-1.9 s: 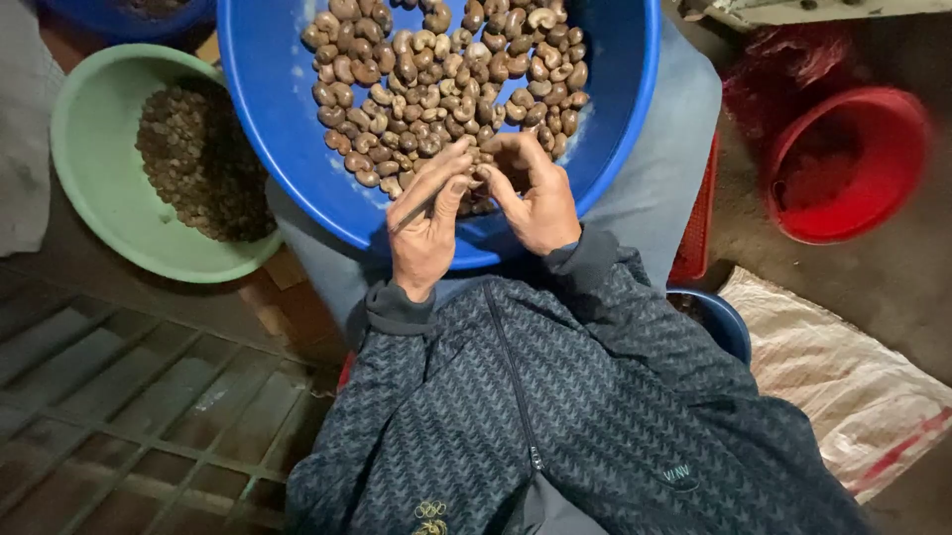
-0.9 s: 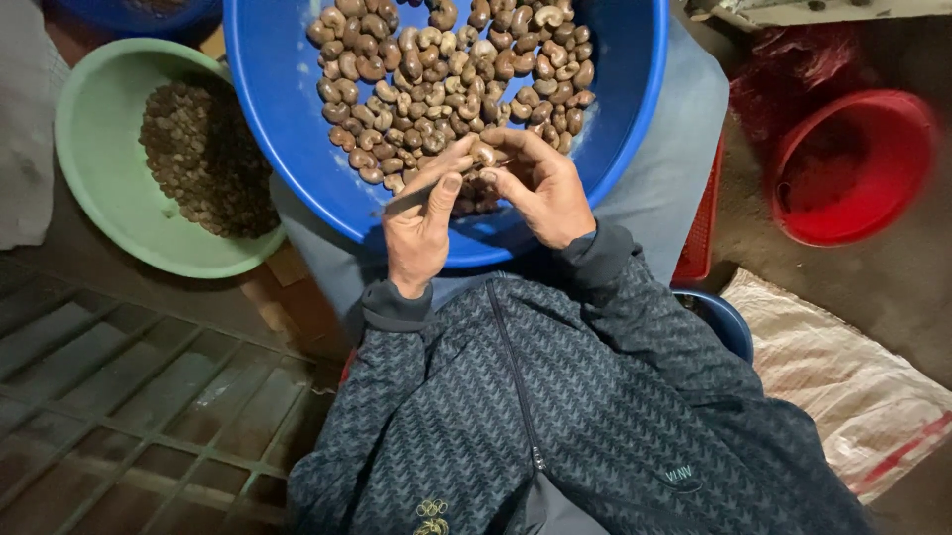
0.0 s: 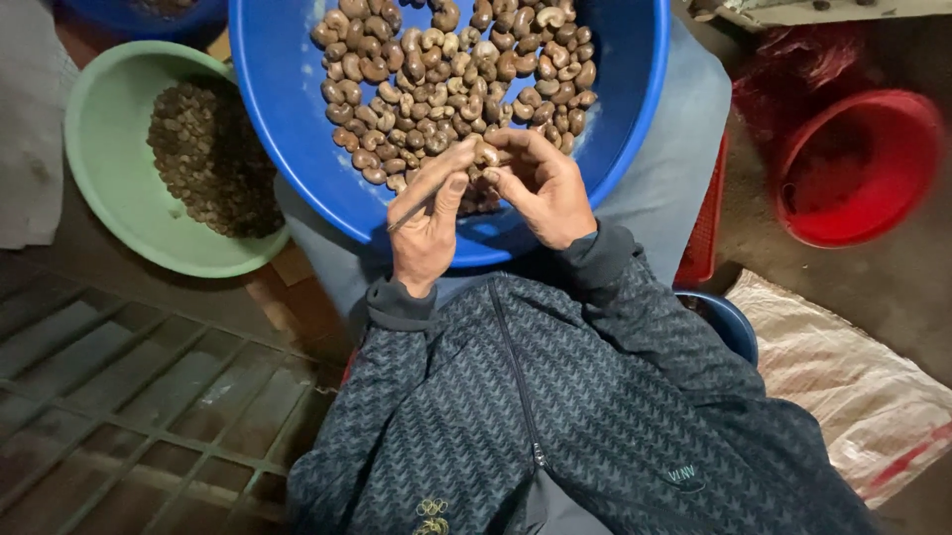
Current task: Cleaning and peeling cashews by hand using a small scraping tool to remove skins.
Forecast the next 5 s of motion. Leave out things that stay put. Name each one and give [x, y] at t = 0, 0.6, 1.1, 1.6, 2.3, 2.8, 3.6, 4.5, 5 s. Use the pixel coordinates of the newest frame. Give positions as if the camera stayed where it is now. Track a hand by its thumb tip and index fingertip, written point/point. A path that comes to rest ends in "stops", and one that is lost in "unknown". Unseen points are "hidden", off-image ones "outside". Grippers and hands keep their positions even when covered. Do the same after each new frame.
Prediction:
small dark scraping knife: [421, 204] [431, 207] [428, 205] [425, 201] [422, 183] [424, 181] [428, 186] [414, 207] [413, 208]
left hand: [456, 175]/[470, 148] [473, 182]/[486, 160] [464, 178]/[479, 152] [461, 174]/[472, 150] [451, 166]/[461, 156] [455, 166]/[465, 153] [458, 174]/[468, 156] [451, 187]/[468, 169] [450, 190]/[470, 172]
right hand: [495, 172]/[493, 138] [495, 171]/[497, 142] [491, 174]/[495, 144] [489, 175]/[499, 146] [723, 297]/[732, 295] [725, 244]/[743, 225] [538, 126]/[542, 113] [473, 182]/[467, 138] [470, 193]/[466, 149]

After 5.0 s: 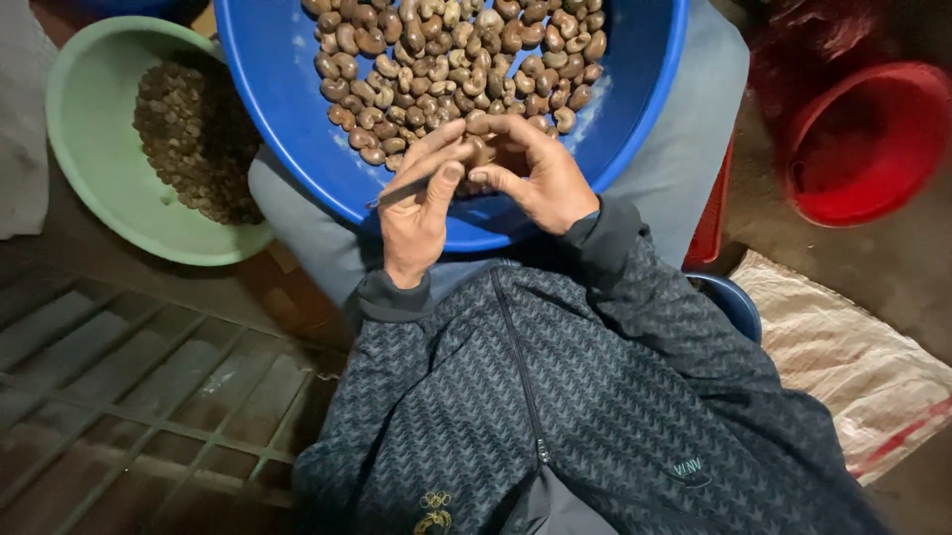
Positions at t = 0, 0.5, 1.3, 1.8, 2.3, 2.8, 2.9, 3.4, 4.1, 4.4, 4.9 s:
right hand: [470, 169]/[466, 123] [468, 177]/[473, 128] [482, 170]/[486, 129] [483, 172]/[493, 137] [484, 178]/[501, 136] [485, 175]/[504, 134] [484, 175]/[503, 134] [482, 175]/[501, 134] [491, 161]/[490, 127] [489, 163]/[502, 134] [487, 165]/[493, 129]

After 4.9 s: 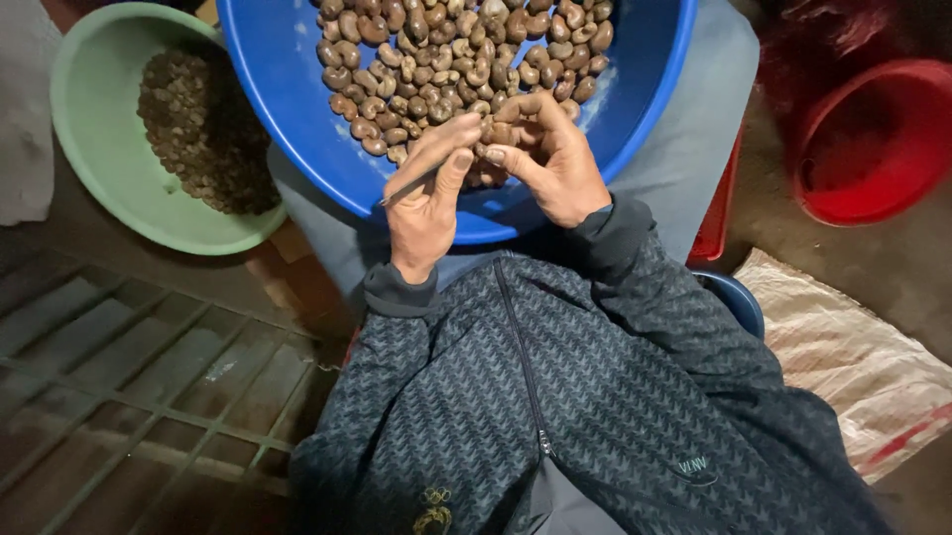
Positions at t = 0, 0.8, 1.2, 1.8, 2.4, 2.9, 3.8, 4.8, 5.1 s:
left hand: [473, 159]/[476, 135] [464, 162]/[469, 137] [471, 167]/[479, 143] [466, 157]/[470, 136] [470, 171]/[480, 151] [480, 168]/[492, 151] [471, 156]/[484, 142] [469, 157]/[479, 136] [474, 156]/[480, 135]

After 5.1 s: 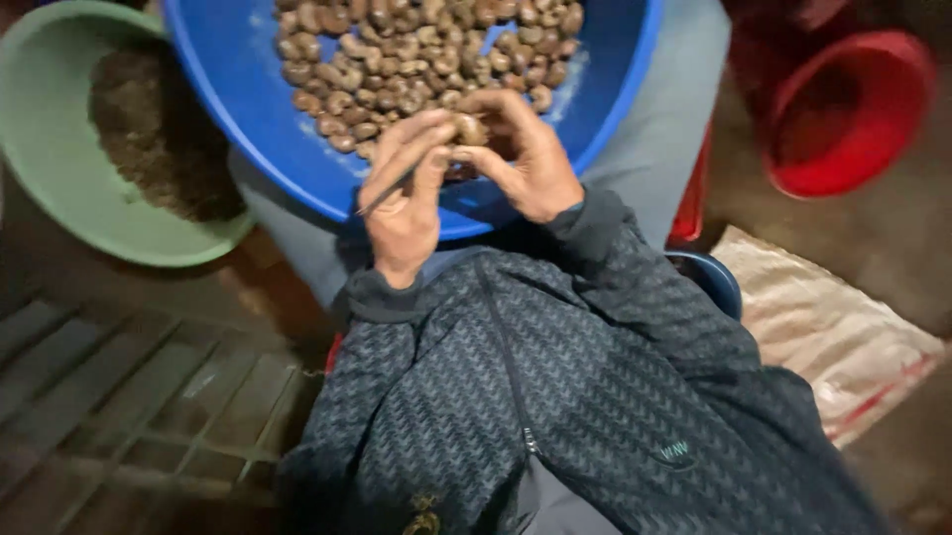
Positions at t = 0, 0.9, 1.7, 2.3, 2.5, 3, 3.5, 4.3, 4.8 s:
small dark scraping knife: [396, 183] [395, 162] [345, 178] [372, 179] [387, 185] [383, 174] [401, 183] [386, 182] [403, 175]
left hand: [445, 154]/[450, 133] [429, 136]/[442, 125] [367, 151]/[381, 129] [411, 151]/[424, 138] [429, 160]/[442, 142] [417, 147]/[435, 122] [435, 156]/[451, 130] [418, 154]/[433, 128] [446, 145]/[449, 124]
right hand: [469, 156]/[467, 110] [701, 292]/[722, 285] [459, 147]/[456, 127] [474, 138]/[480, 109] [465, 146]/[467, 115] [469, 145]/[467, 120] [463, 148]/[464, 124] [464, 147]/[463, 124] [478, 143]/[481, 112]

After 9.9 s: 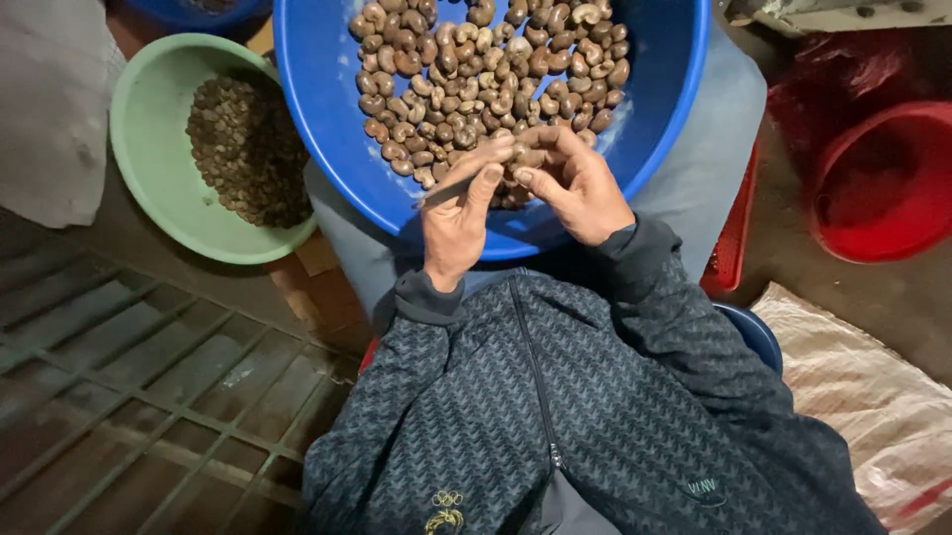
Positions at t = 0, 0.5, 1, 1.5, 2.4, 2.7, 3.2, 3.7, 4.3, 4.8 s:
small dark scraping knife: [454, 189] [449, 190] [450, 186] [457, 188] [451, 188] [453, 189] [451, 188] [460, 174] [453, 165] [441, 177]
brown cashew nut: [527, 158] [525, 157] [524, 157] [529, 154] [527, 162] [527, 160] [531, 160] [817, 173] hidden hidden
left hand: [492, 167]/[510, 147] [489, 169]/[506, 146] [488, 168]/[507, 149] [495, 171]/[515, 154] [488, 166]/[507, 149] [488, 169]/[509, 147] [488, 164]/[506, 148] [492, 164]/[501, 149] [470, 155]/[484, 147] [478, 163]/[484, 149]
right hand: [524, 171]/[522, 140] [525, 172]/[525, 145] [525, 171]/[526, 144] [529, 165]/[522, 133] [526, 176]/[520, 140] [526, 176]/[525, 141] [532, 171]/[527, 139] [808, 184]/[838, 162] [745, 315]/[749, 312] [653, 124]/[650, 99]

